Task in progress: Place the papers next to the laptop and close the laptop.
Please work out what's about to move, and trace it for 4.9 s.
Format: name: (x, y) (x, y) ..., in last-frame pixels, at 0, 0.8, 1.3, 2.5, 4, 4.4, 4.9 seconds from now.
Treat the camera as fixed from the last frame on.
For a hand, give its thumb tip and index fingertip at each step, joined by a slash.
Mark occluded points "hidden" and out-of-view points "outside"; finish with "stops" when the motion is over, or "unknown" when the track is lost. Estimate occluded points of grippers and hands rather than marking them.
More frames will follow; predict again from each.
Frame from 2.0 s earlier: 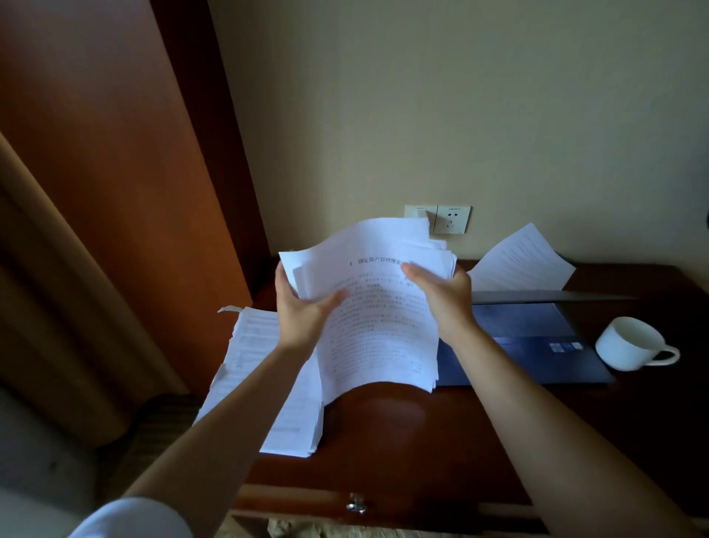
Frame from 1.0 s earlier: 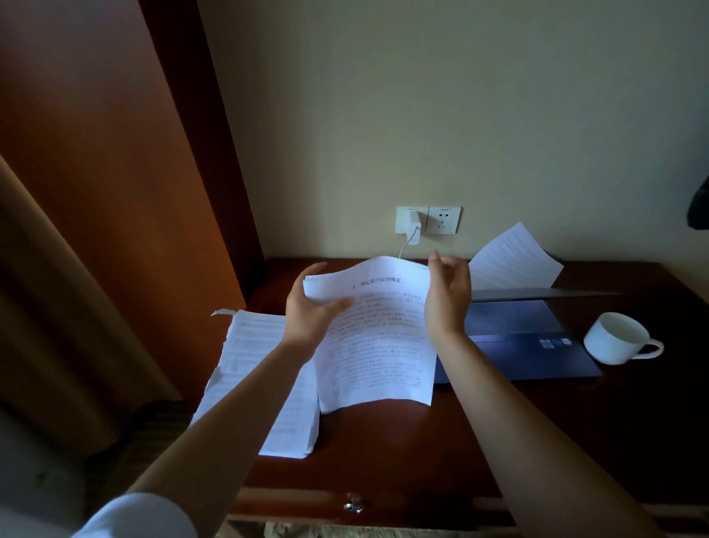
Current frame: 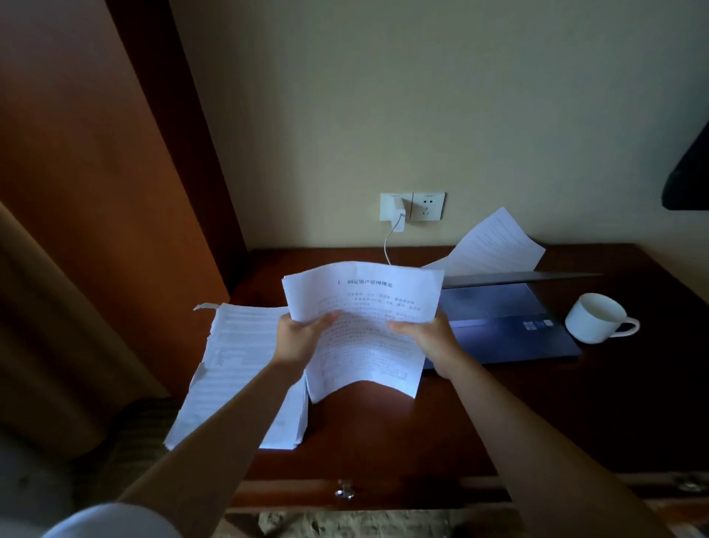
thin stack of printed papers: (363, 327) (419, 209) (473, 176) (495, 194) (461, 161) (459, 170) (472, 185)
single sheet of printed text: (491, 250) (491, 250) (491, 250) (486, 258) (512, 201) (505, 179) (465, 190)
sheet with table and photos: hidden hidden hidden hidden (471, 239) (470, 250) (468, 260)
left hand: (341, 310)/(332, 310) (375, 226)/(377, 232) (439, 180)/(443, 180) (461, 226)/(478, 193) (431, 182)/(430, 156) (438, 187)/(453, 170) (434, 163)/(451, 176)
right hand: (386, 322)/(392, 309) (439, 218)/(441, 216) (490, 231)/(493, 233) (515, 262)/(522, 271) (570, 186)/(558, 191) (547, 185)/(546, 184) (512, 174)/(511, 174)

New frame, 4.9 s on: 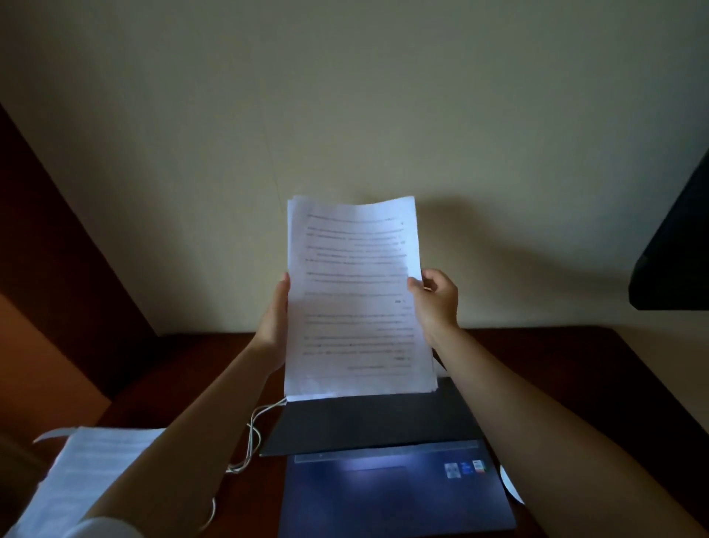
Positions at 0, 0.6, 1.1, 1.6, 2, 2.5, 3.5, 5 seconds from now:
thin stack of printed papers: (354, 300) (373, 291) (375, 279) (372, 266) (349, 273) (379, 281) (386, 293) (131, 388)
single sheet of printed text: (358, 297) (378, 290) (383, 275) (383, 264) (357, 268) (388, 277) (406, 288) (117, 339)
sheet with table and photos: (387, 367) (402, 364) (379, 368) (362, 347) (363, 347) (363, 347) (375, 349) (237, 406)
left hand: (294, 279)/(324, 290) (333, 298)/(341, 288) (340, 297)/(347, 284) (331, 289)/(336, 277) (314, 294)/(320, 282) (331, 317)/(354, 294) (349, 312)/(355, 299) (94, 401)/(104, 410)
right hand: (411, 281)/(411, 279) (417, 372)/(428, 364) (419, 348)/(428, 359) (377, 311)/(390, 322) (393, 319)/(411, 332) (382, 308)/(395, 323) (363, 377)/(380, 382) (281, 354)/(284, 357)

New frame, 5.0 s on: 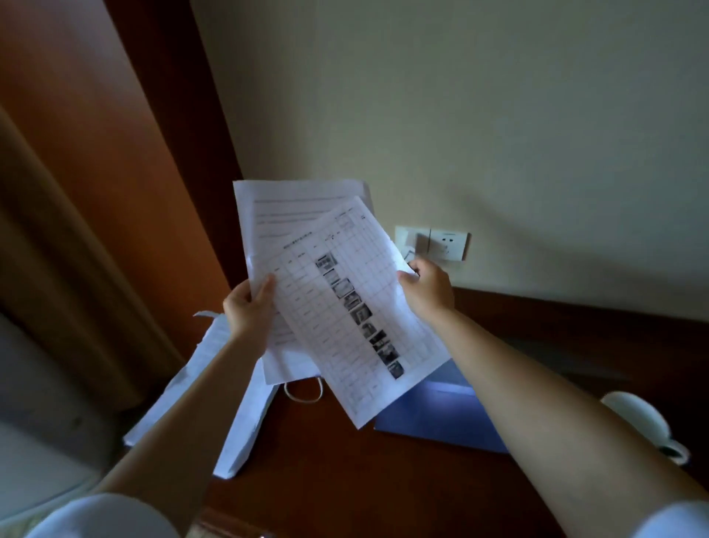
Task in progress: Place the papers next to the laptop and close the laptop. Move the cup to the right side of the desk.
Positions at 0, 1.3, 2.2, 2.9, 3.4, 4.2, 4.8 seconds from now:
thin stack of printed papers: (294, 272) (250, 362) (298, 386) (368, 508) (377, 513) (393, 463) (391, 450)
sheet with table and photos: (357, 311) (267, 357) (303, 389) (372, 509) (380, 514) (394, 463) (393, 453)
dark gray laptop: (465, 394) (465, 394) (465, 394) (464, 386) (464, 354) (467, 332) (465, 329)
left hand: (271, 274)/(274, 284) (216, 374)/(206, 356) (271, 391)/(266, 396) (384, 449)/(385, 432) (394, 446)/(390, 432) (394, 408)/(379, 393) (392, 408)/(380, 392)
right hand: (403, 272)/(404, 275) (316, 374)/(324, 352) (365, 384)/(368, 370) (444, 350)/(445, 369) (448, 289)/(448, 313) (445, 236)/(447, 257) (442, 229)/(443, 247)

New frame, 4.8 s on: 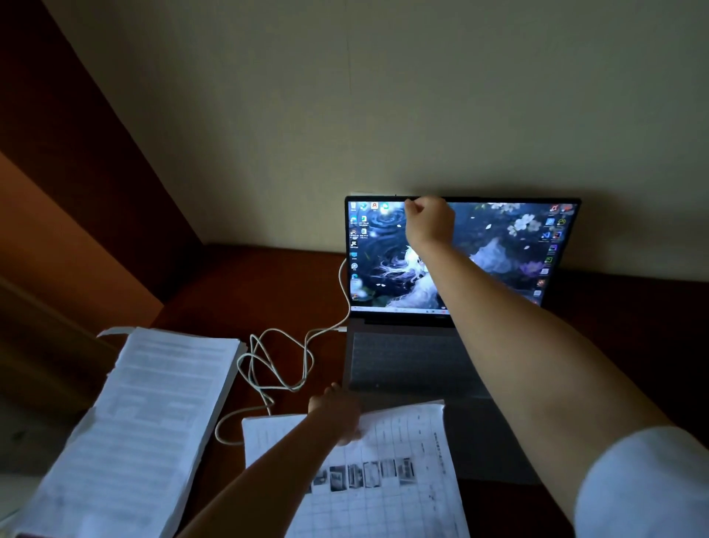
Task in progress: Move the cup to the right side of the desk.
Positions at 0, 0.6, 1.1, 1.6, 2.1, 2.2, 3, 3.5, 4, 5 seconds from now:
thin stack of printed papers: (360, 479) (363, 484) (364, 467) (342, 407) (341, 377) (340, 376) (135, 437) (151, 433) (147, 436) hidden
sheet with table and photos: (363, 483) (365, 484) (367, 468) (344, 407) (341, 377) (340, 376) (135, 437) (151, 433) (147, 436) (18, 400)
thick paper stack with torn binding: (144, 430) (144, 430) (144, 430) (144, 430) (144, 430) (144, 430) (144, 430) (144, 430) (139, 444) outside
left hand: (360, 428)/(345, 404) (359, 422)/(347, 414) (366, 405)/(353, 396) (311, 358)/(315, 360) (276, 371)/(277, 352) (269, 371)/(272, 356) (74, 416)/(93, 401) (96, 414)/(124, 383) (113, 417)/(112, 411) outside
right hand: (411, 200)/(413, 224) (419, 234)/(415, 243) (405, 257)/(406, 253) (416, 297)/(434, 290) (410, 349)/(406, 334) (409, 343)/(405, 327) (196, 410)/(212, 381) (198, 426)/(222, 411) (181, 415)/(212, 416) (57, 351)/(78, 340)

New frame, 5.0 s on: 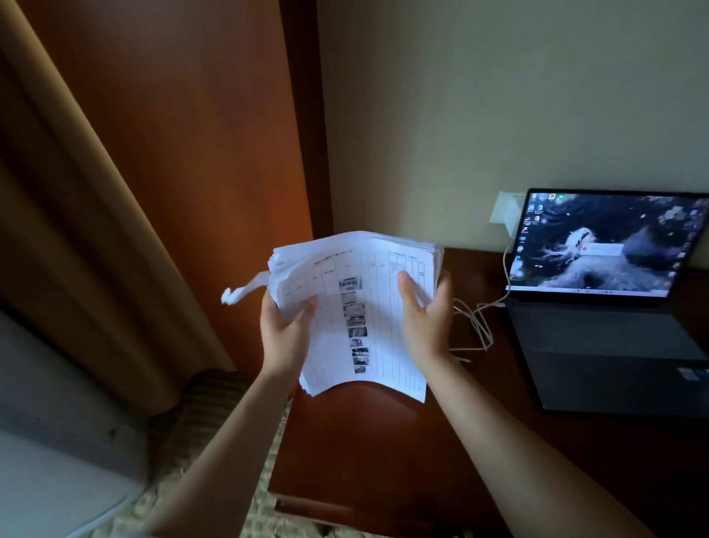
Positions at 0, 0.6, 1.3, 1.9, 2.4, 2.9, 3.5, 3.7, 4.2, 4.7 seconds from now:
left hand: (315, 298)/(301, 283) (294, 253)/(294, 260) (291, 246)/(288, 235) (335, 271)/(270, 216) (325, 243)/(299, 238) (337, 303)/(320, 281) (347, 317)/(328, 301) (346, 319)/(328, 307) (344, 291)/(323, 281) (299, 258)/(300, 257)
right hand: (398, 274)/(414, 266) (432, 239)/(431, 250) (421, 228)/(432, 233) (418, 215)/(423, 235) (389, 276)/(398, 267) (393, 291)/(401, 278) (394, 309)/(403, 297) (391, 313)/(400, 299) (417, 266)/(429, 258) (437, 230)/(446, 226)

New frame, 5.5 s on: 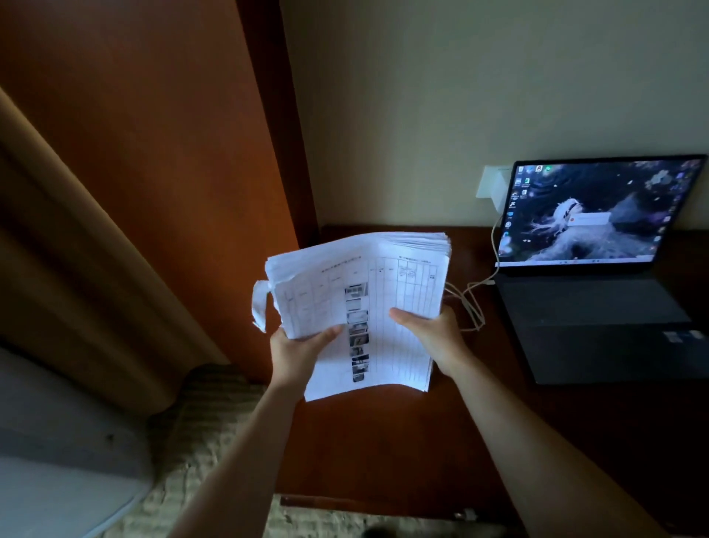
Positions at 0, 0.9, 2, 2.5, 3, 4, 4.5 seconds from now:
sheet with table and photos: (359, 322) outside outside outside outside outside outside
thick paper stack with torn binding: (359, 315) outside outside outside outside outside outside
left hand: (341, 327)/(321, 312) outside/(671, 360) outside outside outside outside outside
right hand: (387, 312)/(396, 299) outside outside outside outside outside outside

